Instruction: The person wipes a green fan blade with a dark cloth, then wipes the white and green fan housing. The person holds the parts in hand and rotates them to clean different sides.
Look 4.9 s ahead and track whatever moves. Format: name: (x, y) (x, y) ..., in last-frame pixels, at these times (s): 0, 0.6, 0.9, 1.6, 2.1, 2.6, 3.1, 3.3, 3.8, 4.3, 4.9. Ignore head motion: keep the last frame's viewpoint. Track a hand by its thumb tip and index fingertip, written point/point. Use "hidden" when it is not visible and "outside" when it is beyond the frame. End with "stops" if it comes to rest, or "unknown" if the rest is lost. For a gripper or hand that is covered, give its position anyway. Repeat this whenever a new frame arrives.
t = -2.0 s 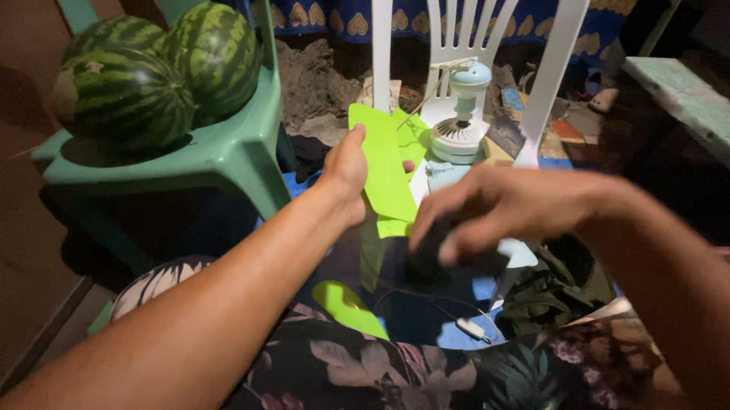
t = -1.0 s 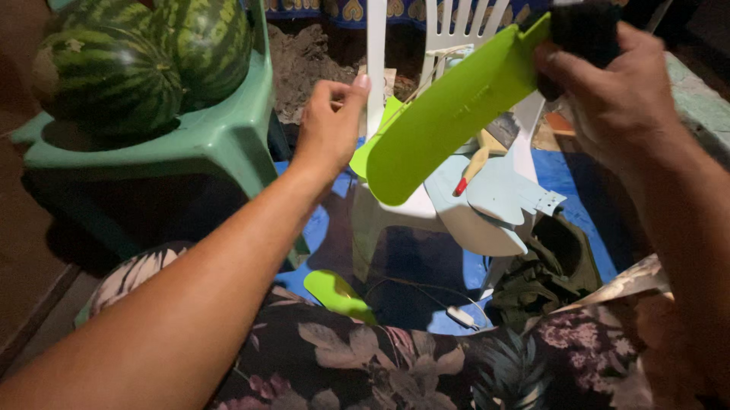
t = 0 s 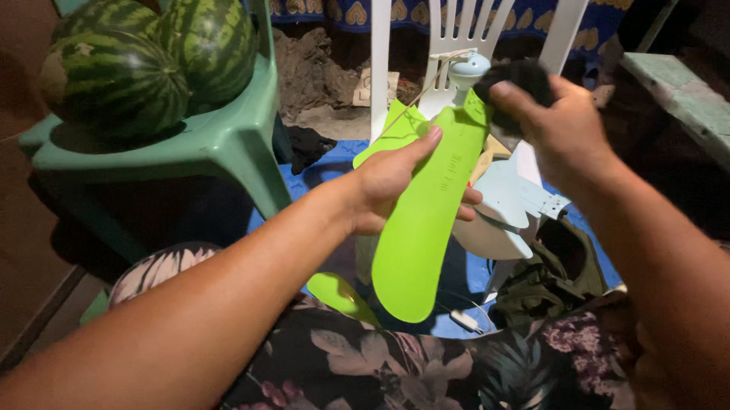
lime green fan blade: (429, 210) (421, 220) (420, 222) (417, 211) (417, 210) (416, 207) (416, 204) (416, 206) (418, 215) (416, 225) (417, 228)
dark wiping cloth: (517, 89) (493, 104) (474, 136) (502, 110) (493, 146) (486, 172) (494, 126) (493, 116) (498, 126) (492, 120) (503, 104)
left hand: (436, 129)/(475, 171) (407, 131)/(449, 163) (408, 133)/(447, 169) (412, 123)/(462, 156) (412, 133)/(453, 155) (404, 132)/(436, 149) (401, 133)/(429, 149) (404, 133)/(431, 150) (413, 139)/(451, 149) (411, 148)/(440, 164) (416, 145)/(412, 171)
right hand: (496, 96)/(494, 95) (488, 119)/(481, 104) (466, 157)/(459, 124) (490, 130)/(485, 106) (484, 150)/(473, 145) (477, 164)/(469, 168) (492, 136)/(477, 128) (484, 130)/(474, 111) (489, 142)/(481, 119) (478, 143)/(468, 114) (483, 122)/(489, 93)

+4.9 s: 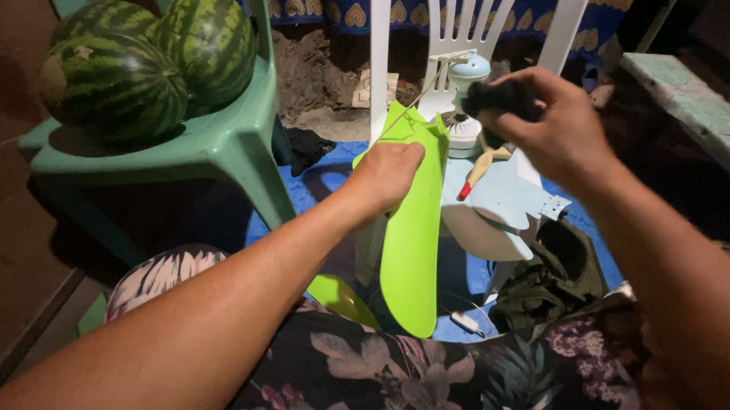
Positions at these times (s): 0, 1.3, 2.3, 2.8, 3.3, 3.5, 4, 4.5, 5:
lime green fan blade: (416, 228) (419, 217) (427, 210) (431, 208) (401, 127) (402, 125) (394, 121) (389, 115) (370, 111)
dark wiping cloth: (503, 104) (520, 103) (528, 95) (523, 96) (519, 97) (488, 135) (489, 123) (493, 136) (513, 120)
left hand: (416, 145)/(411, 171) (425, 140)/(413, 163) (427, 129)/(415, 161) (437, 138)/(429, 167) (341, 85)/(368, 91) (346, 75)/(374, 76) (393, 106)/(397, 98) (382, 99)/(382, 91) (363, 91)/(362, 84)
right hand: (483, 122)/(489, 93) (511, 109)/(513, 99) (508, 104)/(509, 89) (503, 113)/(511, 89) (522, 95)/(503, 89) (485, 142)/(474, 143) (475, 139)/(475, 124) (488, 151)/(487, 136) (498, 130)/(495, 123)

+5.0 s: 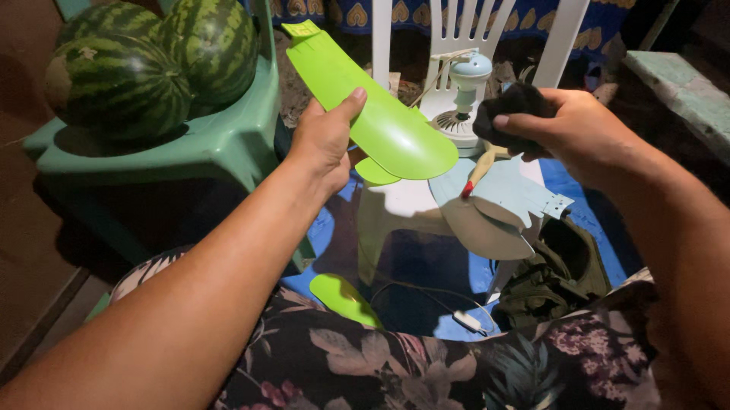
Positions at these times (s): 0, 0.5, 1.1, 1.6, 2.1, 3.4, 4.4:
lime green fan blade: (370, 110) (374, 127) (376, 137) (377, 140) (411, 106) (414, 159) (436, 183)
dark wiping cloth: (513, 117) (508, 103) (499, 160) (466, 194) (501, 87) (474, 164) (518, 92)
left hand: (362, 90)/(362, 84) (356, 100)/(360, 98) (355, 108)/(355, 104) (366, 117)/(375, 113) (340, 86)/(376, 116) (409, 149)/(417, 158) (433, 193)/(428, 182)
right hand: (498, 128)/(496, 121) (499, 120)/(495, 105) (487, 167)/(469, 168) (454, 199)/(443, 190) (482, 118)/(483, 77) (472, 166)/(456, 164) (502, 114)/(516, 78)

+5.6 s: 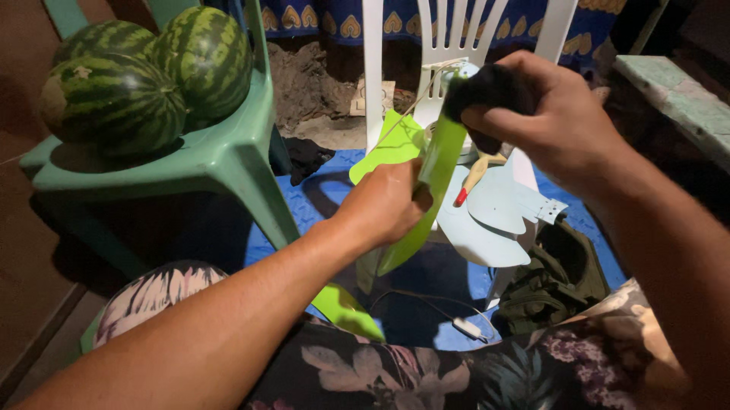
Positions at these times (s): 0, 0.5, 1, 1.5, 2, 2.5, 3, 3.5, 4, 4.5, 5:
lime green fan blade: (435, 179) (426, 180) (418, 189) (409, 182) (394, 165) (398, 183) (423, 211) (411, 202) (393, 179) (379, 177) (378, 170)
dark wiping cloth: (487, 101) (495, 100) (490, 131) (482, 139) (476, 153) (473, 140) (487, 105) (436, 192) (421, 228) (426, 173) (434, 231)
left hand: (426, 191)/(419, 177) (421, 189)/(416, 179) (413, 163)/(426, 169) (400, 160)/(413, 167) (381, 139)/(395, 145) (398, 156)/(428, 159) (423, 148)/(465, 181) (408, 130)/(459, 150) (364, 116)/(417, 131) (343, 116)/(399, 126) (339, 113)/(395, 135)
right hand: (474, 118)/(481, 88) (480, 130)/(479, 98) (486, 131)/(475, 132) (476, 145)/(468, 146) (480, 183)/(470, 175) (475, 141)/(461, 140) (470, 126)/(472, 96) (441, 199)/(420, 180) (419, 244)/(385, 221) (426, 206)/(397, 181) (442, 249)/(416, 230)

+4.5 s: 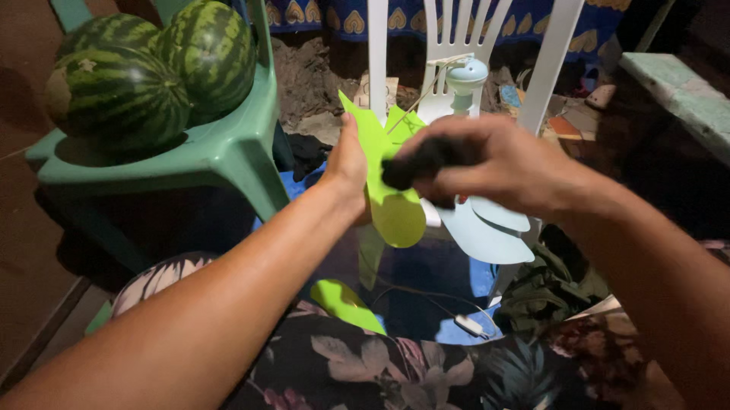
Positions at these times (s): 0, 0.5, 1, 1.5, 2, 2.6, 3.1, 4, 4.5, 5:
lime green fan blade: (382, 171) (380, 163) (373, 161) (411, 173) (408, 203) (400, 197) (398, 192) (421, 203) (428, 198) (424, 202)
dark wiping cloth: (430, 165) (437, 225) (410, 184) (516, 88) (499, 107) (469, 166) (469, 161) (517, 92) (492, 108) (488, 104)
left hand: (346, 108)/(403, 119) (343, 105)/(399, 128) (332, 107)/(374, 119) (412, 130)/(435, 144) (442, 147)/(449, 166) (426, 145)/(434, 163) (416, 132)/(430, 152) (433, 182)/(426, 147) (434, 184)/(430, 143) (433, 184)/(425, 149)
right hand: (430, 199)/(400, 173) (445, 243)/(418, 223) (412, 215)/(381, 182) (504, 110)/(497, 86) (487, 134)/(477, 113) (468, 173)/(442, 153) (468, 180)/(445, 162) (508, 107)/(507, 88) (479, 125)/(487, 102) (474, 124)/(475, 97)

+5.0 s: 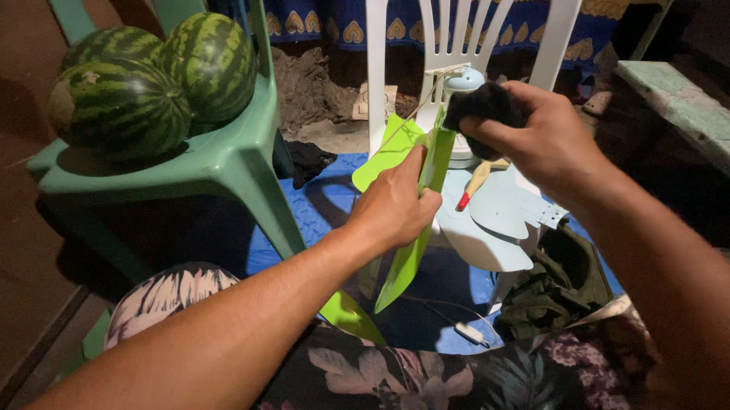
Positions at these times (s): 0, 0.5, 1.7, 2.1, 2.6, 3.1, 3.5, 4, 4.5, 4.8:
lime green fan blade: (422, 211) (421, 209) (426, 209) (422, 206) (423, 185) (427, 232) (436, 228) (432, 224) (428, 229) (428, 234)
dark wiping cloth: (484, 115) (486, 114) (510, 100) (519, 90) (497, 109) (523, 112) (493, 125) (499, 120) (505, 120) (497, 123)
left hand: (431, 193)/(422, 158) (433, 189)/(426, 146) (437, 200)/(434, 164) (431, 196)/(426, 162) (434, 199)/(424, 161) (427, 172)/(434, 178) (421, 164)/(436, 168) (421, 161)/(434, 168) (429, 166)/(438, 169) (430, 168)/(433, 173)
right hand: (470, 134)/(470, 109) (476, 130)/(474, 106) (487, 108)/(485, 94) (504, 96)/(503, 91) (477, 133)/(477, 114) (505, 117)/(509, 111) (484, 133)/(478, 121) (491, 130)/(487, 125) (494, 123)/(492, 123) (486, 128)/(485, 127)

